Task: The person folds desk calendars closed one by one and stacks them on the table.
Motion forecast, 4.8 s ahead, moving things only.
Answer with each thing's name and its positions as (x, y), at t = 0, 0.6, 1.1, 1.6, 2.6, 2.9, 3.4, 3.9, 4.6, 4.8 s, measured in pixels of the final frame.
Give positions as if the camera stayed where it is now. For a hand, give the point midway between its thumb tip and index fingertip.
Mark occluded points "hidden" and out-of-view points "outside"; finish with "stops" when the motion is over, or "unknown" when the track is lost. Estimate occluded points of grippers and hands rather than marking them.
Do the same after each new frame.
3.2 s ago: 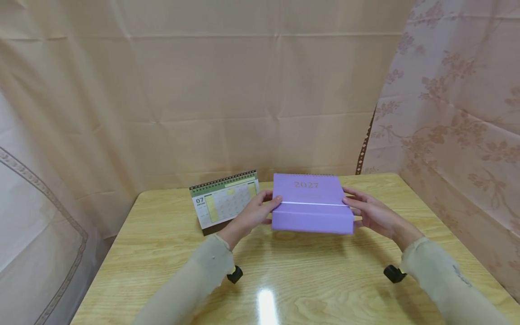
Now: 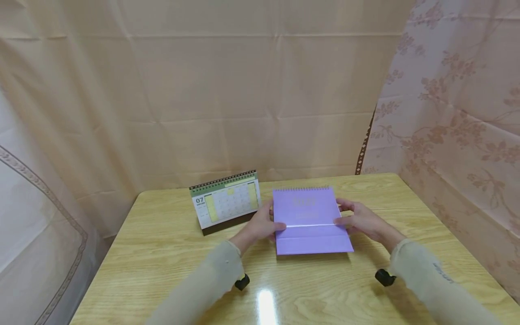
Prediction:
left hand: (282, 212) (283, 219) (283, 219) (286, 224) (288, 228) (289, 230) (289, 239) stops
right hand: (335, 210) (333, 216) (334, 218) (334, 220) (325, 223) (324, 230) (325, 234) stops

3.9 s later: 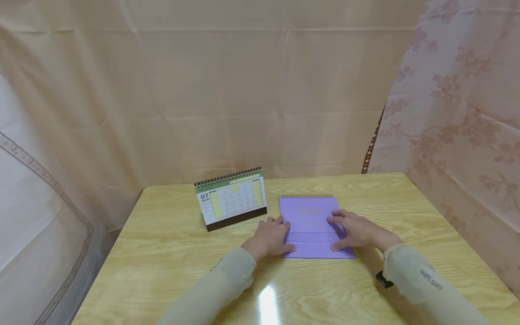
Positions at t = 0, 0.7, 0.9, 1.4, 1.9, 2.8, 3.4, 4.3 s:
left hand: (293, 236) (294, 238) (294, 238) (294, 237) (294, 236) (269, 220) (225, 193) unknown
right hand: (329, 233) (329, 234) (329, 234) (329, 233) (329, 232) (308, 211) (283, 173) unknown

